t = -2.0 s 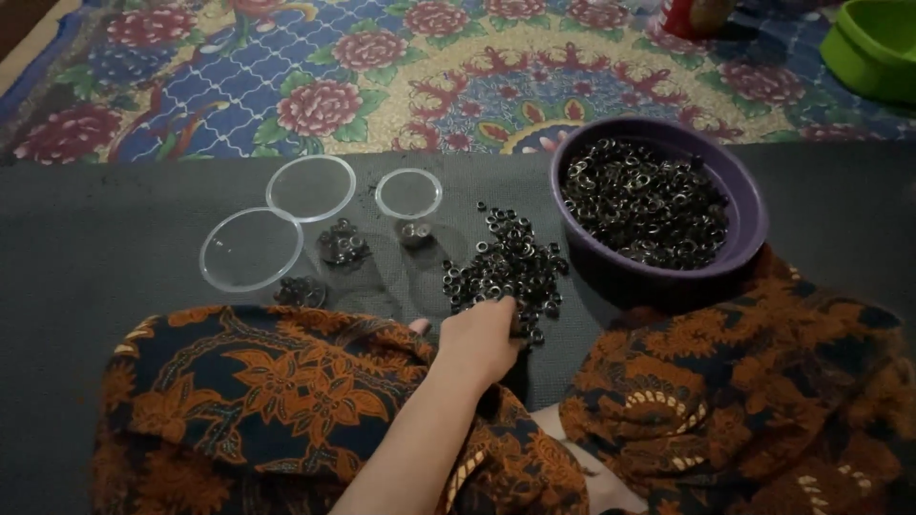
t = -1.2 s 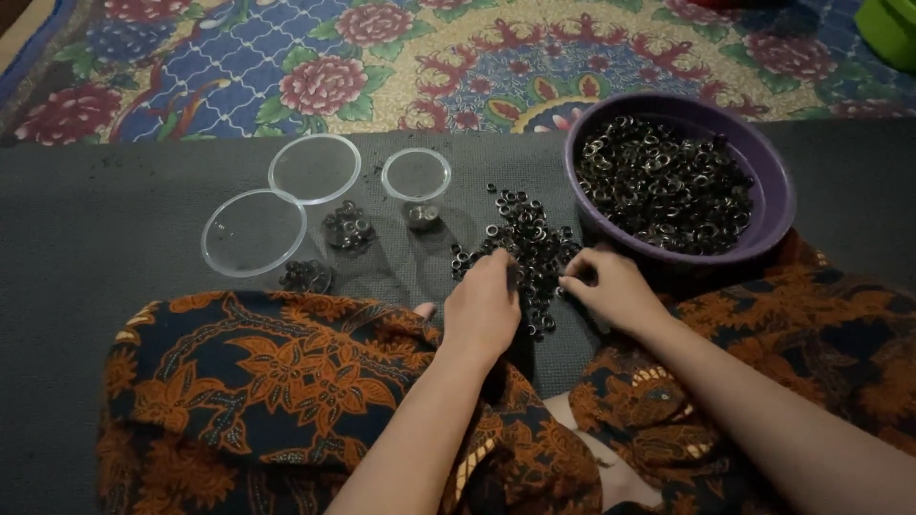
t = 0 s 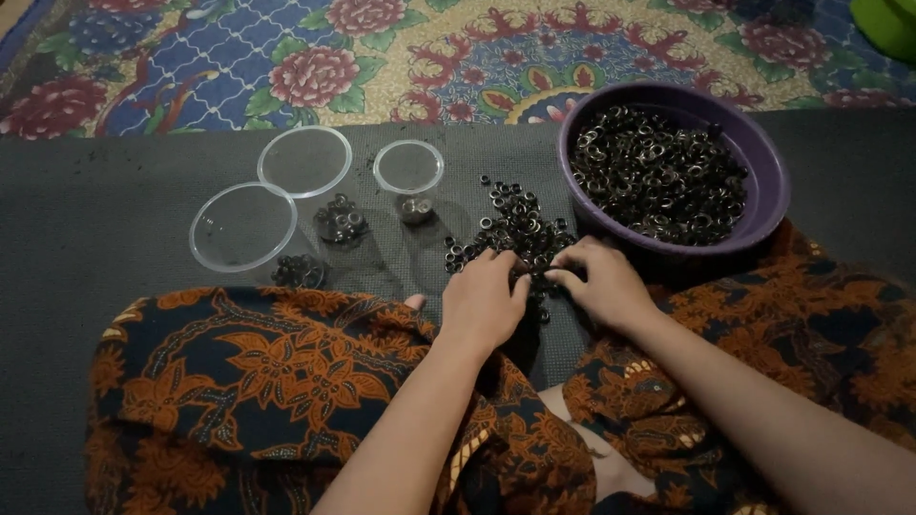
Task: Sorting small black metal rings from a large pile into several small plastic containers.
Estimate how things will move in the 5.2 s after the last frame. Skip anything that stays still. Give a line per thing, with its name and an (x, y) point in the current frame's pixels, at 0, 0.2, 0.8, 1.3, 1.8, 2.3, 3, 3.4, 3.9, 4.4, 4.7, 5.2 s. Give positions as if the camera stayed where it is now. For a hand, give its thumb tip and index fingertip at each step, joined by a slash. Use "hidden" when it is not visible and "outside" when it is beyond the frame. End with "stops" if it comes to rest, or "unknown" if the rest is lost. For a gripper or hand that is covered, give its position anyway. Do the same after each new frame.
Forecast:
left hand: (522, 282)/(518, 276) (522, 294)/(518, 277) (518, 289)/(524, 264) (511, 289)/(512, 271) (514, 293)/(511, 266) (509, 291)/(512, 273) (522, 281)/(514, 270) (519, 272)/(517, 257) (521, 253)/(517, 258) (390, 164)/(392, 170) (506, 330)/(474, 287) (483, 345)/(486, 341)
right hand: (556, 278)/(555, 270) (571, 264)/(569, 261) (545, 284)/(544, 257) (562, 269)/(554, 252) (548, 279)/(544, 256) (550, 276)/(542, 264) (538, 271)/(545, 269) (533, 260)/(541, 267) (535, 253)/(536, 272) (525, 291)/(523, 282) (522, 318)/(526, 278) (545, 281)/(531, 262)

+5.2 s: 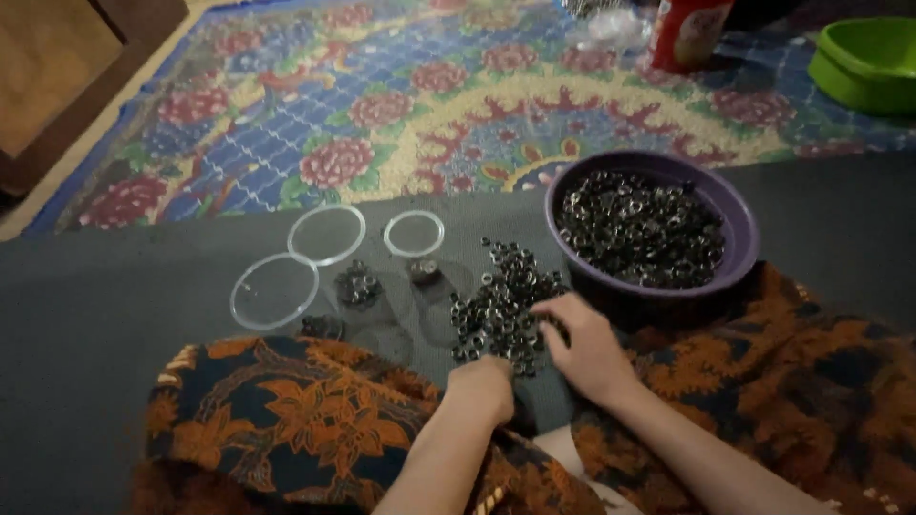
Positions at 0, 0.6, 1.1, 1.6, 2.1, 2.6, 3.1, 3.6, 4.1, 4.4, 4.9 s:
small black metal ring: hidden hidden hidden (523, 303) (534, 308) (404, 241) hidden hidden hidden hidden hidden
small black metal ring: hidden hidden hidden hidden hidden hidden hidden (536, 304) (524, 310) (517, 296) hidden
left hand: (495, 397)/(497, 394) (501, 334)/(490, 350) (504, 323)/(493, 313) (511, 315)/(500, 305) (517, 304)/(519, 313) (409, 231)/(418, 242) (502, 312)/(507, 320) (524, 315)/(521, 306) (514, 313)/(516, 314) (510, 294)/(509, 297) (420, 230)/(412, 221)
right hand: (549, 333)/(535, 314) (545, 327)/(528, 314) (535, 288)/(537, 273) (538, 306)/(536, 302) (540, 310)/(540, 317) (560, 302)/(556, 283) (563, 296)/(557, 284) (546, 310)/(550, 307) (534, 319)/(525, 309) (533, 315)/(528, 293) (535, 314)/(531, 297)

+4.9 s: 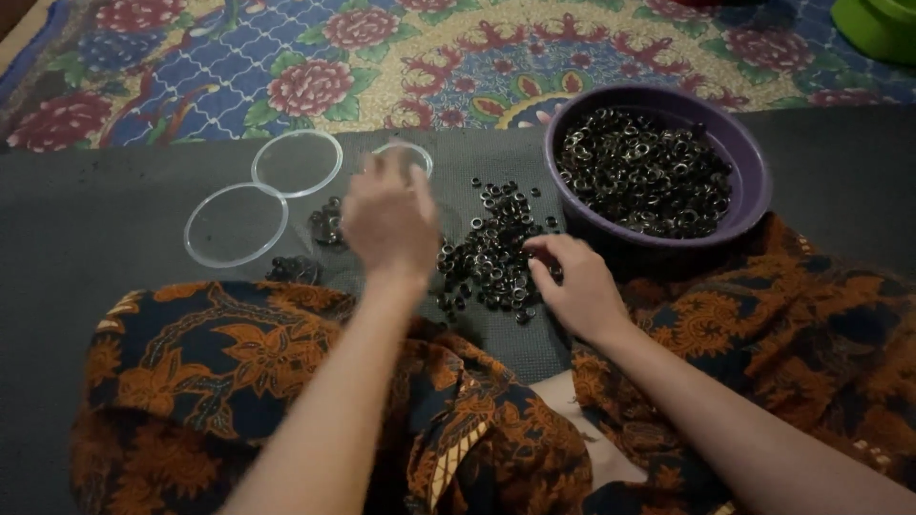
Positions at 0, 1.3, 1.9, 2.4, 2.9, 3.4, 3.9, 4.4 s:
small black metal ring: hidden hidden (523, 253) (526, 251) (542, 250) (536, 239) (535, 250) (531, 254)
left hand: (414, 172)/(405, 161) (493, 274)/(491, 272) (499, 256)/(497, 259) (515, 253)/(521, 247) (531, 252)/(522, 243) (530, 252)/(523, 238) (527, 246)/(526, 240) (526, 246)/(530, 247)

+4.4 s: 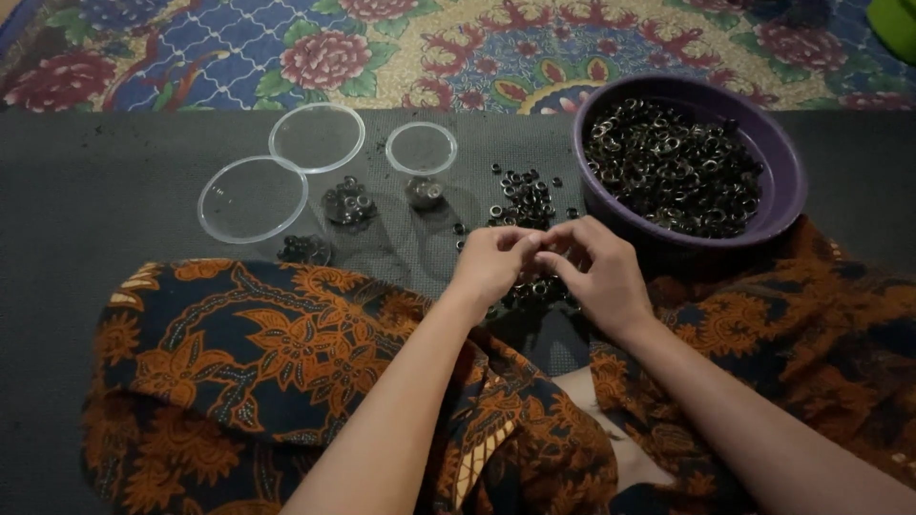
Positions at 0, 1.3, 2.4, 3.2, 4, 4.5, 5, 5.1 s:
left hand: (535, 236)/(538, 236) (537, 240)/(537, 232) (535, 248)/(537, 250) (196, 146)/(179, 143) (367, 152)/(370, 144) (463, 298)/(477, 280) (474, 296)/(496, 265) (475, 295)/(495, 273)
right hand: (538, 257)/(544, 242) (552, 252)/(552, 244) (554, 247)/(555, 230) (545, 262)/(531, 255) (562, 260)/(555, 249) (545, 301)/(546, 283) (559, 276)/(553, 265) (553, 286)/(547, 277)

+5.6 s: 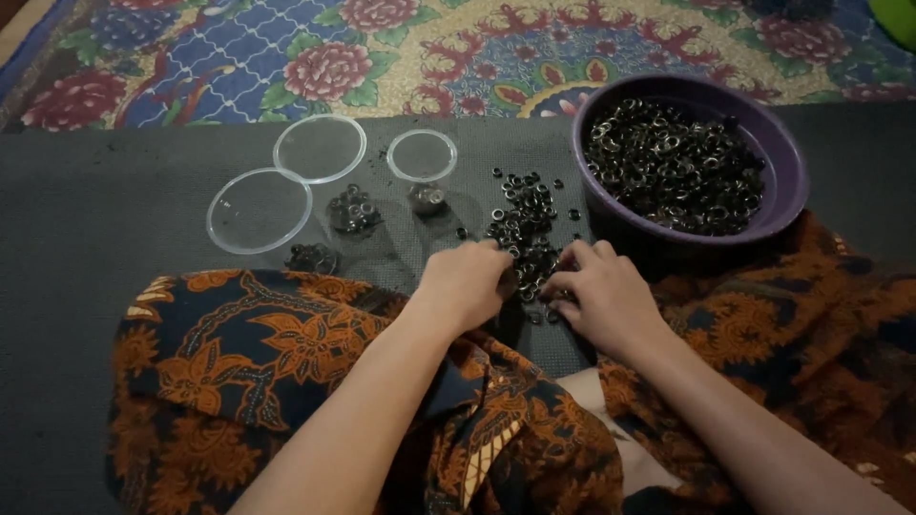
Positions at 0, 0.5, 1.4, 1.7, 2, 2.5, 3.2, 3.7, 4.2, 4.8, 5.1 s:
left hand: (488, 288)/(503, 274) (497, 283)/(501, 273) (421, 152)/(421, 147) (468, 280)/(473, 275) (471, 277)/(496, 261) (476, 284)/(489, 268) (531, 276)/(529, 260) (532, 238)/(549, 249) (523, 234)/(544, 244) (540, 244)/(538, 248) (477, 193)/(476, 196)
right hand: (560, 311)/(562, 303) (561, 315)/(567, 306) (548, 296)/(540, 280) (543, 303)/(540, 284) (550, 299)/(549, 293) (530, 308)/(528, 283) (559, 255)/(553, 256) (559, 245)/(561, 236) (551, 252)/(552, 240) (548, 256)/(548, 242) (551, 259)/(545, 244)

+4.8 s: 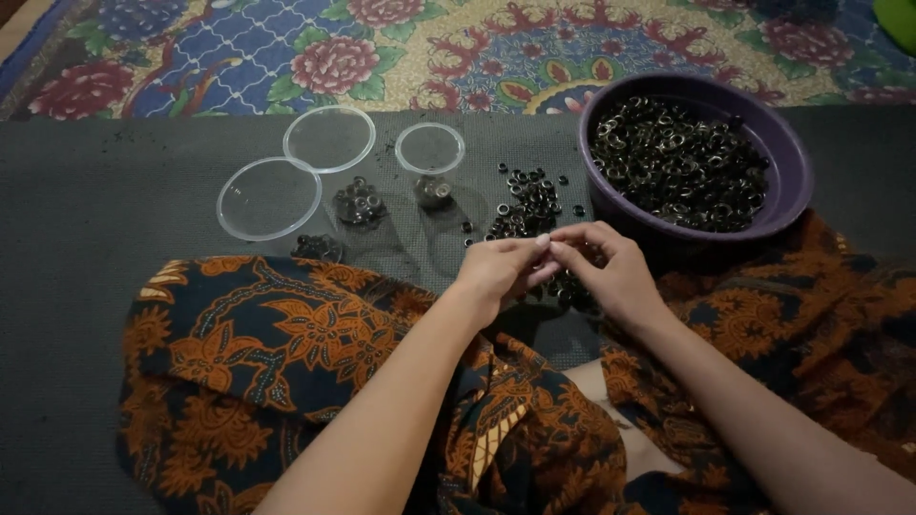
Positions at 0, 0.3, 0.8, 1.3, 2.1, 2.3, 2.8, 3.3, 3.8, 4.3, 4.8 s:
small black metal ring: hidden hidden hidden hidden hidden hidden (526, 258) (538, 235) (546, 235) (553, 232) (422, 145)
left hand: (543, 238)/(541, 243) (482, 186)/(480, 189) (250, 152)/(237, 143) (404, 143)/(425, 144) (497, 260)/(500, 267) (498, 256)/(505, 268) (520, 261)/(524, 252) (532, 245)/(525, 229) (542, 238)/(528, 225) (551, 236)/(539, 224) (432, 126)/(438, 118)
right hand: (551, 249)/(551, 236) (554, 252)/(548, 238) (553, 267)/(540, 260) (552, 278)/(543, 266) (532, 284)/(532, 263) (532, 282)/(532, 263) (538, 270)/(540, 272) (562, 238)/(561, 244) (572, 223)/(559, 244) (583, 215)/(564, 242) (587, 214)/(570, 235)

